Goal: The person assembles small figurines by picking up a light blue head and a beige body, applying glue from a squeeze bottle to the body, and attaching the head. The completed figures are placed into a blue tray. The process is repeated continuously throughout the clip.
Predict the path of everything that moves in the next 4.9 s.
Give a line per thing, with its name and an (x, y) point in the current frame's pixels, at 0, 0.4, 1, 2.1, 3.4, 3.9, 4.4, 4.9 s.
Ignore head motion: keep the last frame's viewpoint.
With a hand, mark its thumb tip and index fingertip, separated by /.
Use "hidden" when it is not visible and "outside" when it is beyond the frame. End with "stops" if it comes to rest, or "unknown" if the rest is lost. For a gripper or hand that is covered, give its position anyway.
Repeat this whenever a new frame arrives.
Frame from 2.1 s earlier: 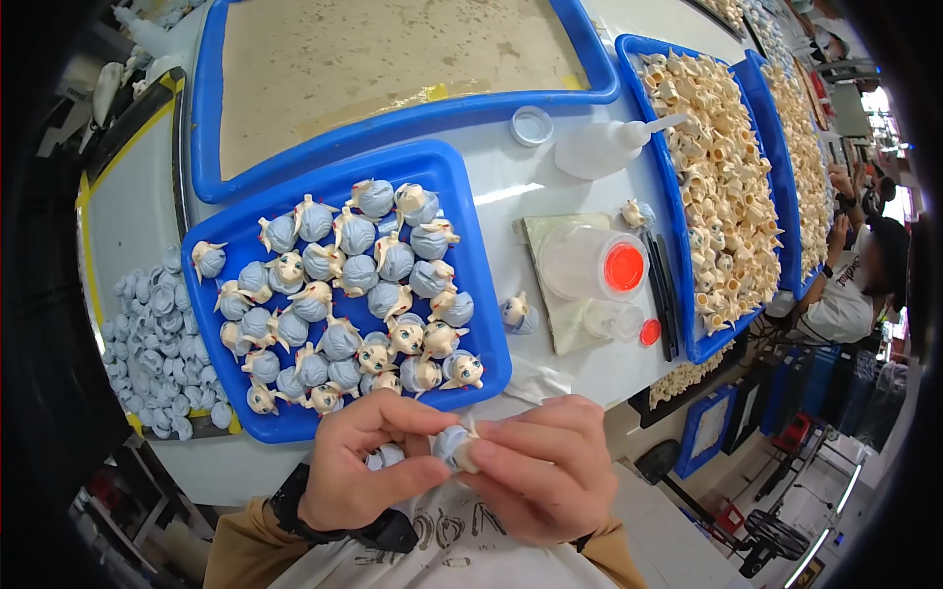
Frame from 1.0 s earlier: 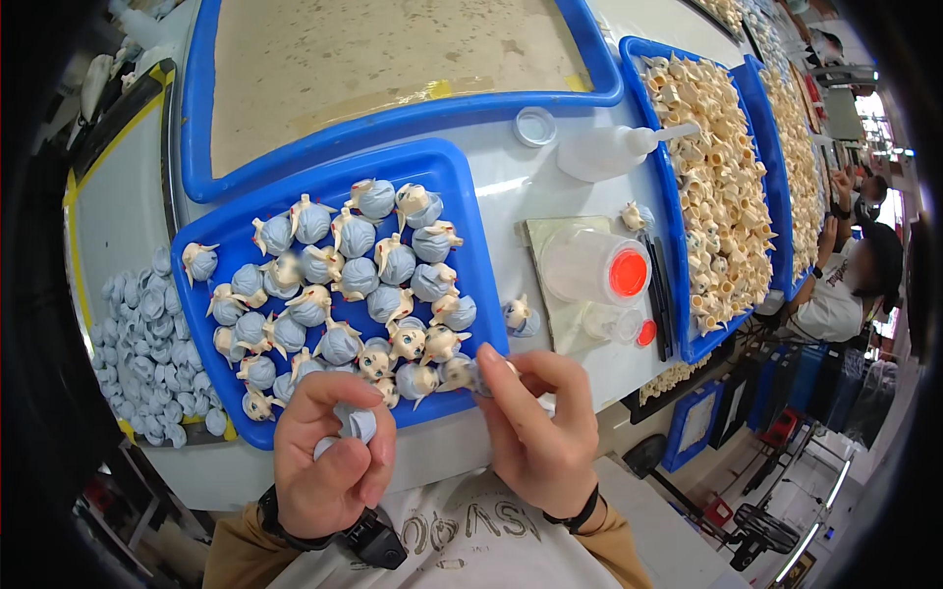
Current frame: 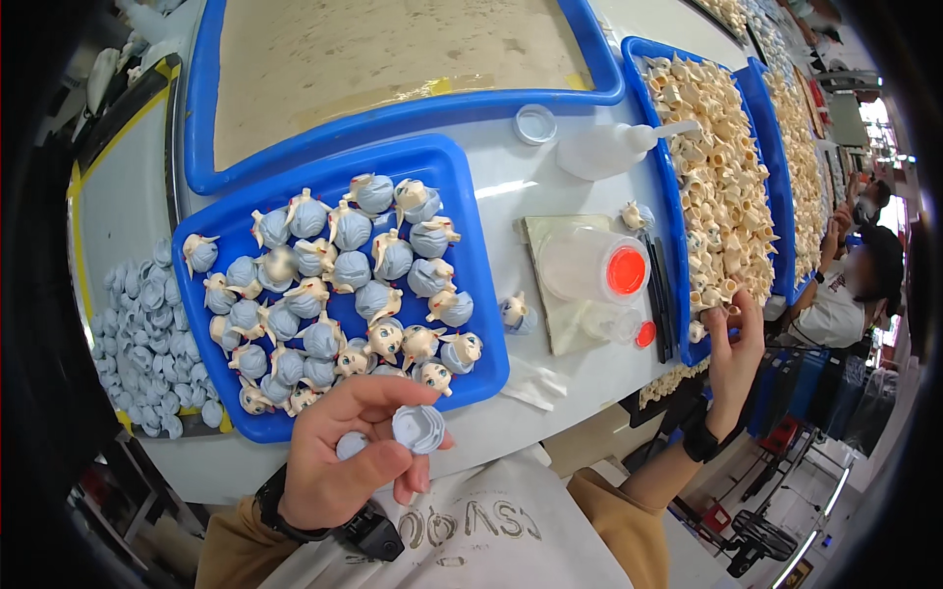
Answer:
beige figurine head piece: hidden (734, 305) (554, 489) (648, 338) (639, 375) (479, 460) (464, 455) (533, 439)
light blue hair piece: (418, 427) (405, 421) (475, 495) (442, 454) (447, 455) (454, 458) (452, 452) (526, 451)
light blue hair piece: (352, 446) (349, 442) (404, 492) (373, 472) (369, 459) (377, 455) (385, 464) (382, 478)
left hand: (400, 445)/(420, 386) (380, 443)/(401, 391) (459, 512)/(490, 481) (433, 483)/(453, 414) (421, 469)/(431, 415) (431, 468)/(448, 424) (453, 472)/(449, 373) (443, 493)/(454, 444)
right hand: (720, 312)/(734, 290) (720, 296)/(736, 277) (545, 506)/(549, 498) (637, 358)/(662, 325) (600, 399)/(637, 370) (463, 487)/(481, 447) (456, 460)/(460, 419) (480, 452)/(515, 393)

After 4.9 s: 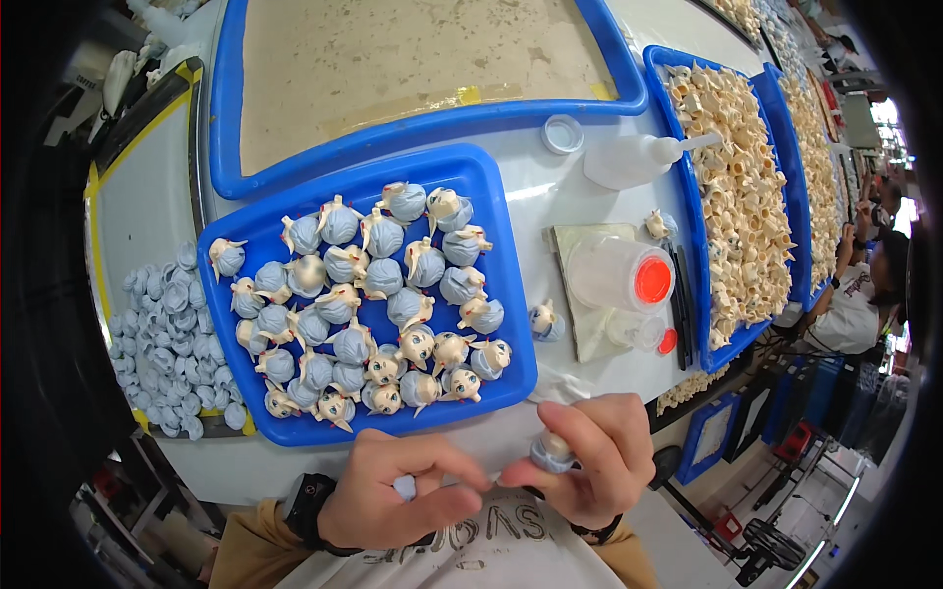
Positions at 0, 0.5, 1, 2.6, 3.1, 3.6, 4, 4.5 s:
beige figurine head piece: (556, 446) (504, 377) (491, 375) stops
light blue hair piece: (548, 458) (493, 387) (482, 378) stops
beige figurine head piece: hidden hidden hidden (634, 490) (657, 338) (656, 335) (651, 400) (510, 479)
light blue hair piece: (404, 486) (380, 433) (422, 462) (502, 482) (489, 473) (486, 462) (491, 464) (489, 475)
left hand: (465, 499)/(476, 451) (381, 460)/(413, 403) (415, 483)/(428, 419) (475, 497)/(514, 471) (475, 495)/(493, 446) (475, 491)/(490, 438) (468, 489)/(480, 437) (471, 500)/(483, 427)
right hand: (501, 459)/(538, 401) (516, 417)/(520, 382) (538, 443)/(541, 404) (594, 497)/(646, 469) (642, 353)/(672, 328) (642, 356)/(670, 327) (617, 413)/(663, 389) (495, 498)/(516, 463)

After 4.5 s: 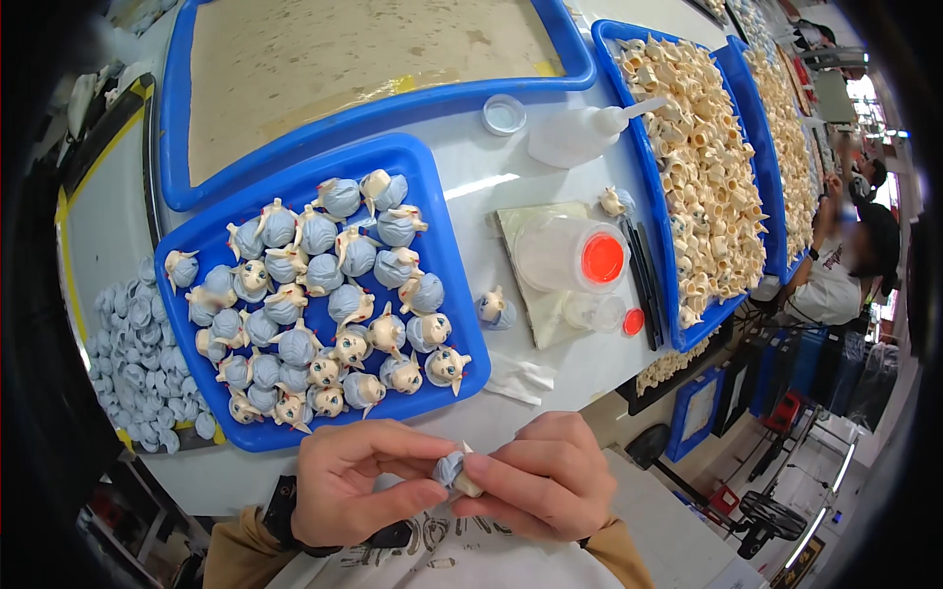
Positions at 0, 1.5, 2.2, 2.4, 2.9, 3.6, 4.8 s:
translucent glue squeeze bottle: (575, 135) (575, 135) (575, 135) (575, 135) (564, 108) (681, 387) (681, 392)
beige figurine head piece: (469, 476) (483, 383) (447, 362) stops
light blue hair piece: (448, 471) (478, 393) (438, 366) stops
left hand: (434, 498)/(439, 423) (176, 500)/(144, 408) (97, 353)/(73, 310) (100, 342)/(81, 299) (104, 348)/(93, 291) (95, 323)/(92, 288) unknown
right hand: (460, 495)/(474, 459) (507, 396)/(490, 364) (704, 383)/(728, 346) (668, 206)/(682, 108) (563, 138)/(562, 89) (668, 417)/(673, 360) (668, 417)/(678, 366)

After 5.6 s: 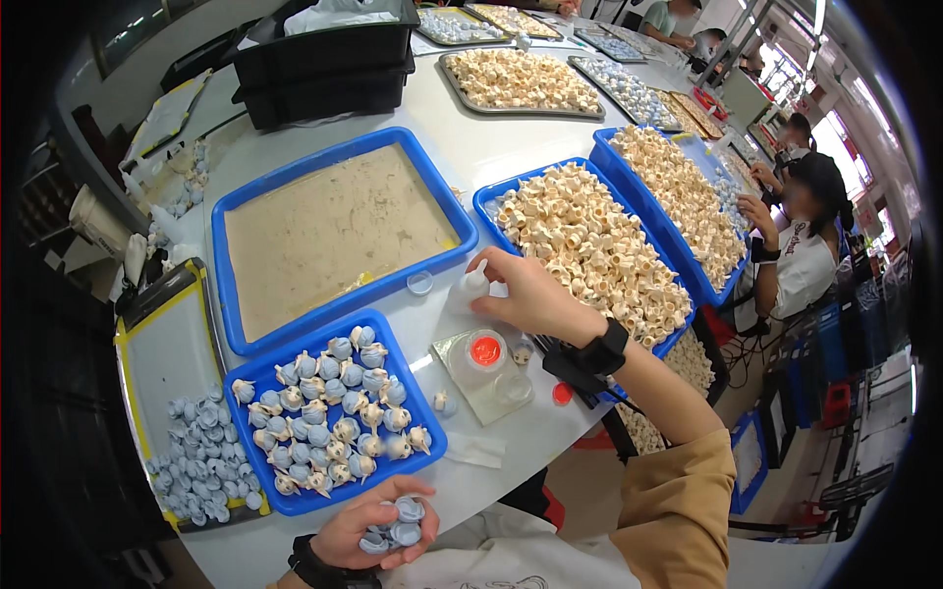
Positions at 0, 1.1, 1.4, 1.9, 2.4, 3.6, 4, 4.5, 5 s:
translucent glue squeeze bottle: (470, 292) (466, 293) (466, 293) (466, 293) (466, 293) (573, 419) (568, 420) stops
bunch of light blue hair pieces: (392, 529) (393, 530) (396, 530) (372, 536) (360, 533) (368, 539) stops
beige figurine head piece: hidden (643, 311) (649, 346) (389, 533) (392, 537) (397, 550) stops
left hand: (384, 502)/(422, 499) (389, 504)/(434, 497) (403, 512)/(439, 503) (406, 563)/(419, 546) (387, 558)/(405, 537) (395, 576)/(412, 547) stops
right hand: (478, 307)/(475, 270) (640, 321)/(654, 309) (638, 358)/(658, 343) (439, 548)/(413, 512) (490, 317)/(484, 276) (575, 437)/(578, 410) (567, 433)/(572, 408) stops

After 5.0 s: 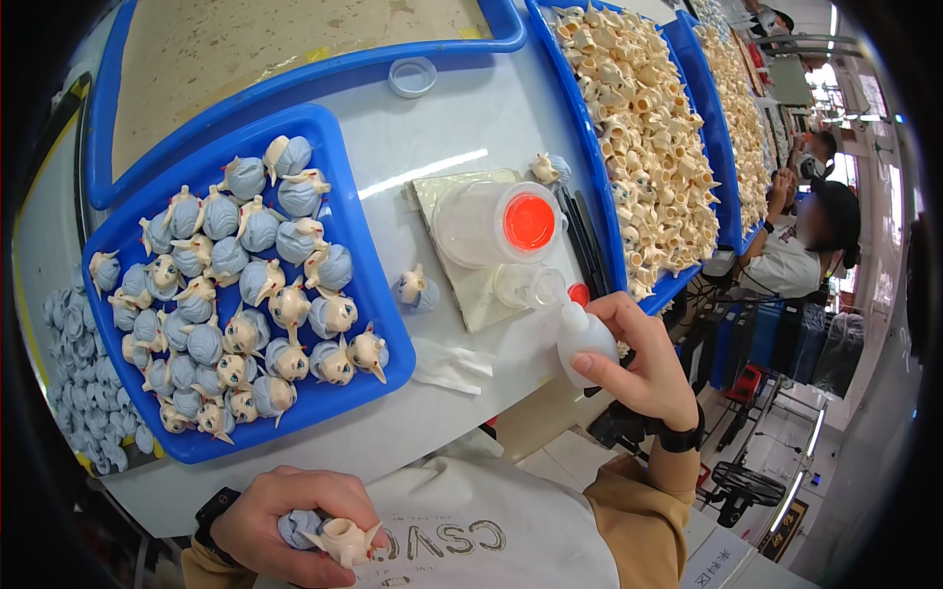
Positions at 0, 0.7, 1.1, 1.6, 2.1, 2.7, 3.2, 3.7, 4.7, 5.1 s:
translucent glue squeeze bottle: (585, 345) (587, 345) (603, 358) (670, 283) (516, 88) stops
bunch of light blue hair pieces: (301, 529) (300, 529) (301, 528) (297, 523) (299, 502) (379, 507) (356, 484) (351, 486) (328, 476) (328, 477)
beige figurine head piece: (345, 540) (345, 542) (347, 540) (340, 534) (339, 504) (434, 499) (422, 487) (599, 314) (560, 293) (568, 300)
left hand: (360, 584)/(370, 535) (360, 584)/(370, 537) (361, 581)/(372, 537) (352, 574)/(363, 526) (349, 540)/(368, 492) (436, 536)/(430, 504) (407, 497)/(401, 486) (357, 477)/(420, 454) (364, 498)/(398, 464) (388, 523)/(396, 460)
right hand: (576, 359)/(587, 327) (576, 359)/(587, 324) (602, 374)/(595, 338) (676, 309)/(671, 243) (556, 125)/(577, 74) (437, 529)/(433, 498) (410, 515)/(416, 469) (584, 334)/(614, 303) (543, 324)/(580, 281) (550, 326)/(591, 295)

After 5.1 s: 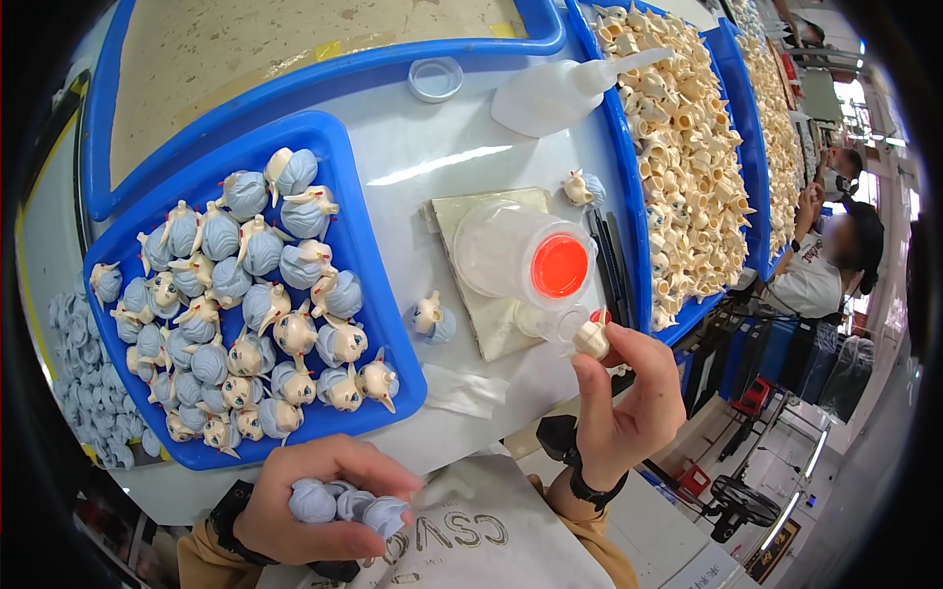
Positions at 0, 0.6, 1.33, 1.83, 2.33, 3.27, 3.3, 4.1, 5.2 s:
bunch of light blue hair pieces: (333, 504) (331, 490) (344, 505) (296, 486) (247, 497) (261, 491) (263, 487) (236, 461) (356, 525)
beige figurine head piece: (591, 339) (451, 527) (421, 529) (472, 469) (397, 405) (372, 376) stops
light blue hair piece: (385, 515) (393, 505) (406, 538) (453, 475) (384, 409) (363, 373) stops
beige figurine head piece: hidden hidden hidden hidden hidden hidden hidden (658, 314) (423, 502)
left hand: (391, 552)/(401, 487) (404, 541)/(406, 481) (408, 545)/(417, 516) (353, 509)/(370, 477) (276, 516)/(294, 482) (194, 473)/(288, 464) (199, 474)/(292, 463) (180, 379)/(234, 421) (405, 561)/(412, 506)
right hand: (568, 355)/(614, 330) (438, 556)/(468, 510) (390, 532)/(414, 498) (425, 480)/(446, 444) (431, 426)/(412, 381) (674, 298)/(694, 266) (673, 297)/(691, 267) (659, 333)/(670, 303) (451, 523)/(426, 501)

